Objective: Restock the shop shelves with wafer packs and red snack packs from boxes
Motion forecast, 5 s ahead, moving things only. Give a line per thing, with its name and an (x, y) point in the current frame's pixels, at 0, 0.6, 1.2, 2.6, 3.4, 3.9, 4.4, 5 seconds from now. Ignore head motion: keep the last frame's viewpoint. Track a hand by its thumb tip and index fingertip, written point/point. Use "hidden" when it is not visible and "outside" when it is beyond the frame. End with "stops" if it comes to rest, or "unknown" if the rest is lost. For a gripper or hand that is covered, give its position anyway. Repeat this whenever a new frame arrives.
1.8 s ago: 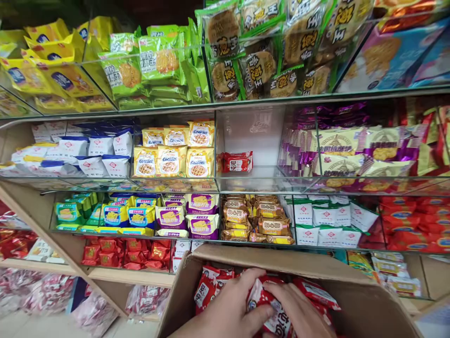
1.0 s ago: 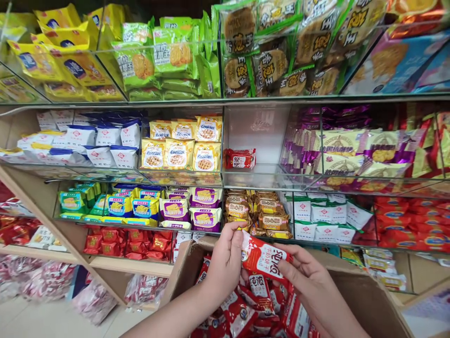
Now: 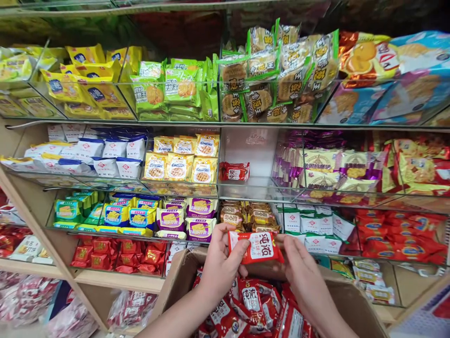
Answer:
red snack pack: (255, 247) (255, 259) (249, 164) (235, 177) (235, 177) (235, 177) (235, 177) hidden
red snack pack: hidden hidden hidden (245, 305) (255, 300) (264, 277) (270, 193) (235, 179)
left hand: (247, 240)/(234, 233) (260, 267)/(258, 250) (216, 237)/(218, 238) (221, 253)/(226, 248) (234, 267)/(236, 269) (238, 256)/(237, 277) (202, 247)/(208, 245) (201, 249)/(204, 250)
right hand: (283, 238)/(278, 242) (266, 252)/(266, 258) (250, 168)/(248, 162) (233, 205)/(241, 206) (274, 302)/(272, 287) (289, 263)/(284, 283) (283, 201)/(287, 189) (242, 179)/(241, 174)

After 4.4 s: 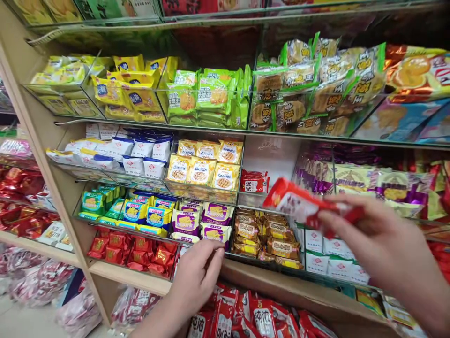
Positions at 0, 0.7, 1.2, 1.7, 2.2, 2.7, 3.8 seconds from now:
red snack pack: (302, 206) (254, 185) stops
red snack pack: hidden hidden hidden (272, 336) (266, 326) (265, 310) (290, 241)
right hand: (319, 216)/(321, 203) (261, 186)/(260, 181) (238, 191)/(240, 198) outside (259, 311)/(255, 318) (280, 300)/(278, 302) (318, 242)/(321, 242)

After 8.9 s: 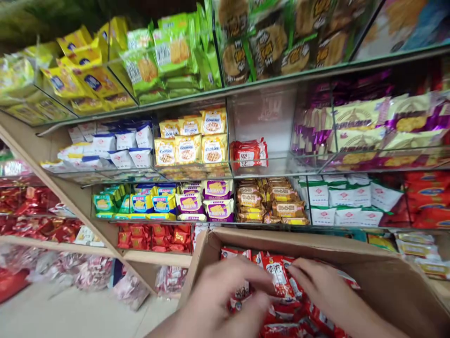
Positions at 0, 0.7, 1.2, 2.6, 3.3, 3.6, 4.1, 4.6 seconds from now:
red snack pack: (277, 276) (270, 254) (263, 217) (244, 155) (244, 155) (247, 159) stops
left hand: (266, 308)/(279, 293) (258, 237)/(261, 245) (233, 201)/(244, 204) (245, 212)/(247, 207) (245, 216)/(250, 216) (245, 216)/(250, 216) (246, 219)/(251, 218) (249, 217)/(253, 216)
right hand: (290, 265)/(290, 270) (277, 243)/(278, 242) (284, 204)/(282, 205) (254, 140)/(256, 141) (247, 164)/(250, 160) (249, 160)/(254, 154) (252, 159)/(262, 150) (274, 122)/(273, 131)

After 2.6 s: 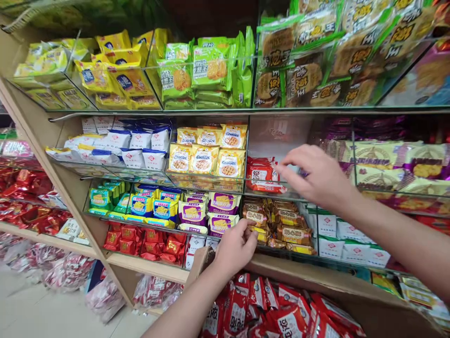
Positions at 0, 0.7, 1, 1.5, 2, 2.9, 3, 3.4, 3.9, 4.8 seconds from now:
red snack pack: hidden hidden hidden hidden hidden (295, 292) (296, 279) (290, 281) (271, 167) (263, 179)
left hand: (254, 232)/(256, 227) (254, 236)/(259, 237) (254, 237)/(259, 237) (254, 240)/(260, 239) (258, 238)/(262, 237) (269, 265)/(271, 246) (275, 270)/(273, 238) (266, 257)/(277, 239) (249, 237)/(255, 230) (250, 242)/(256, 239)
right hand: (279, 162)/(278, 162) (263, 183)/(264, 178) (263, 178)/(269, 173) (265, 177)/(276, 170) (303, 150)/(298, 157) (307, 277)/(310, 270) (309, 269)/(314, 265) (310, 263)/(304, 265) (278, 166)/(284, 159) (287, 139)/(294, 158)

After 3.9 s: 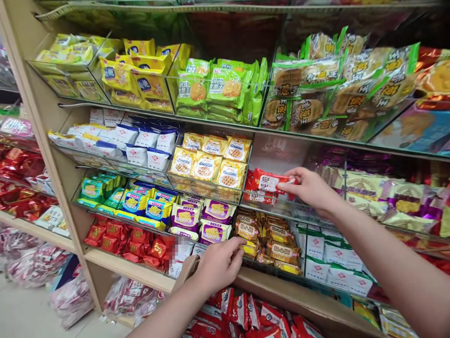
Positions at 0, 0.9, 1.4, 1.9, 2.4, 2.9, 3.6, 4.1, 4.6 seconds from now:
red snack pack: (271, 184) (261, 194) (261, 194) (261, 194) (261, 194) (261, 194) hidden hidden hidden
red snack pack: hidden hidden hidden (258, 326) (262, 257) (263, 263) (261, 191) stops
left hand: (240, 251)/(247, 244) (241, 255)/(247, 254) (240, 258)/(247, 257) (246, 242)/(252, 248) (257, 229)/(257, 234) (251, 230)/(256, 233) (251, 236)/(250, 237) (258, 247)/(259, 248) (262, 255)/(262, 256)
right hand: (278, 184)/(284, 179) (290, 161)/(294, 180) unknown

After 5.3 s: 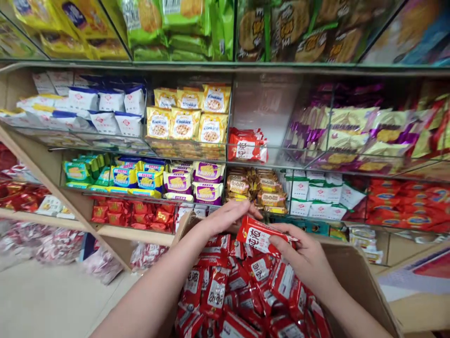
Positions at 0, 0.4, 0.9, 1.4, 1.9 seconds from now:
red snack pack: (263, 238) (257, 216) (276, 122) (263, 135) (265, 138)
left hand: (253, 201)/(261, 221) (245, 197)/(245, 220) (248, 198)/(249, 217) (249, 211)/(241, 223) (250, 210)/(246, 225)
right hand: (273, 236)/(268, 230) (268, 205)/(259, 205) (285, 116)/(286, 115) (265, 130)/(269, 127) (265, 138)/(268, 133)

